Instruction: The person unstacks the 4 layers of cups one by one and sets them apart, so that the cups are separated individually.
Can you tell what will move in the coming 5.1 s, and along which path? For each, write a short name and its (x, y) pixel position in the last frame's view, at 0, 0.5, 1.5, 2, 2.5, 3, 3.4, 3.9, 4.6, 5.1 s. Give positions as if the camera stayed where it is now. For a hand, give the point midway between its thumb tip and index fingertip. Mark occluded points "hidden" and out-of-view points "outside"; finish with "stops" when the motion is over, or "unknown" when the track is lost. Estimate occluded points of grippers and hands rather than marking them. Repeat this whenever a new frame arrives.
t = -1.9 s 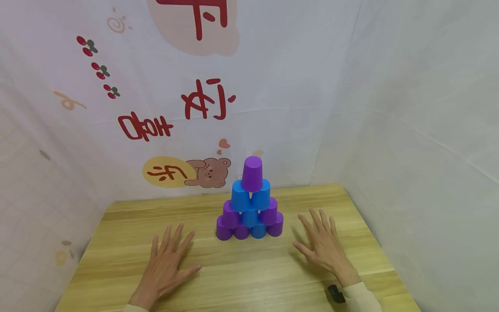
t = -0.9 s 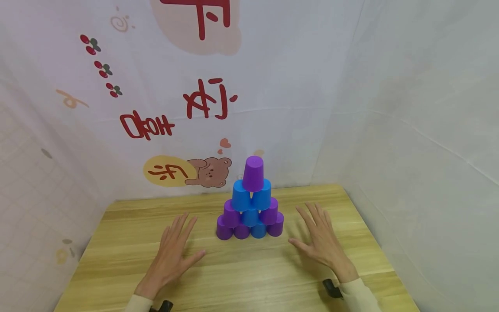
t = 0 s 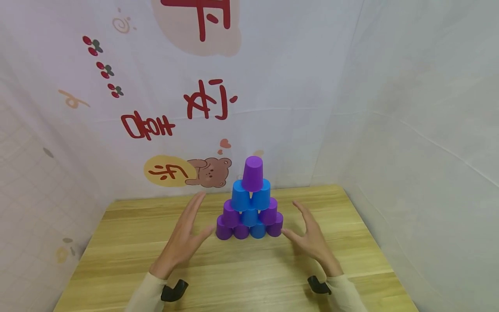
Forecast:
purple plastic cup: (253, 173) (253, 173) (253, 173) (253, 173) (253, 173) (253, 173) (253, 173) (254, 172) (241, 169) (216, 174)
left hand: (208, 209) (214, 192) (244, 167) (249, 166) (250, 166) (252, 166) (254, 166) (255, 165) (239, 163) (211, 170)
right hand: (288, 217) (285, 215) (279, 220) (278, 222) stops

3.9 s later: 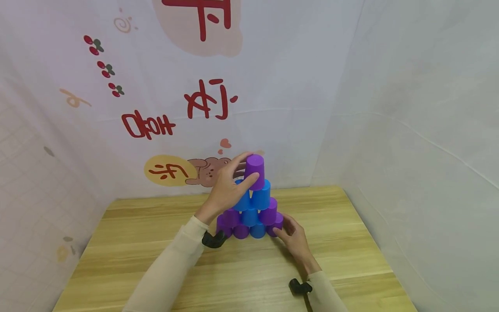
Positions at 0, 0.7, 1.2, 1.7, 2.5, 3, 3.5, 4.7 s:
purple plastic cup: (254, 172) (241, 169) (215, 174) (197, 193) (185, 219) (186, 228) stops
left hand: (255, 165) (239, 163) (211, 169) (191, 189) (181, 217) (182, 224) stops

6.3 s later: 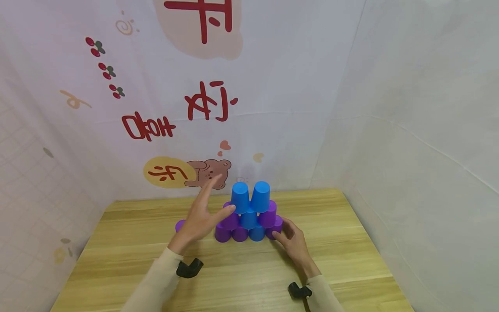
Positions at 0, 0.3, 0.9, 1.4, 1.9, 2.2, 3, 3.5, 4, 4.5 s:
blue plastic cup: (240, 198) (240, 198) (240, 198) (240, 197) (238, 193) (234, 191) (211, 192) (198, 197) (184, 202) (171, 207)
left hand: (227, 190) (235, 190) (241, 191) (242, 192) (238, 188) (234, 186) (208, 186) (195, 192) (179, 197) (166, 202)

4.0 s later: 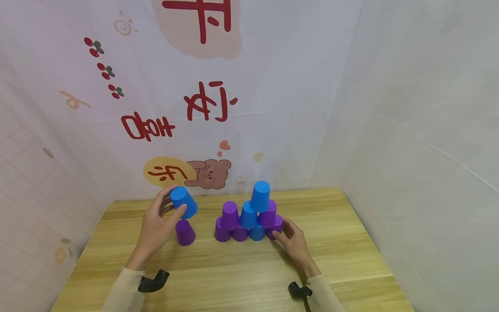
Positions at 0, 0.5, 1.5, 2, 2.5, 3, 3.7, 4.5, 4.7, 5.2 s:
blue plastic cup: (184, 202) (170, 207) (159, 223) (163, 231) stops
left hand: (178, 197) (165, 202) (154, 219) (158, 228) (160, 231) (160, 231) (161, 231) (160, 228) (160, 227) (165, 217)

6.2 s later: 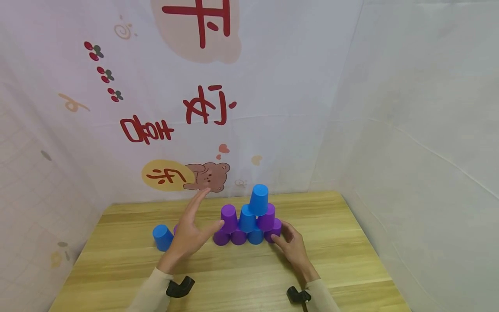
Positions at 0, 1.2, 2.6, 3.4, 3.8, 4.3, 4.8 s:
blue plastic cup: (259, 199) (259, 199) (260, 199) (247, 201) (236, 203) (212, 201) (192, 206)
left hand: (215, 206) (259, 195) (260, 193) (246, 197) (234, 198) (208, 197) (186, 202)

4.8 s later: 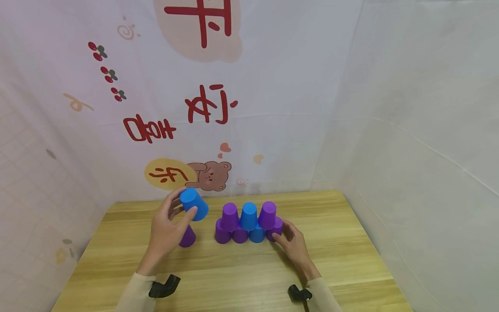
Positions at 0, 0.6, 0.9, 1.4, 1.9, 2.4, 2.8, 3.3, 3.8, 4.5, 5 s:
blue plastic cup: (194, 205) (168, 210) (156, 213) (141, 217) (135, 217) (136, 223) (141, 229) (146, 233) stops
left hand: (188, 200) (160, 206) (148, 209) (132, 213) (127, 213) (127, 219) (134, 225) (138, 228) (140, 230) stops

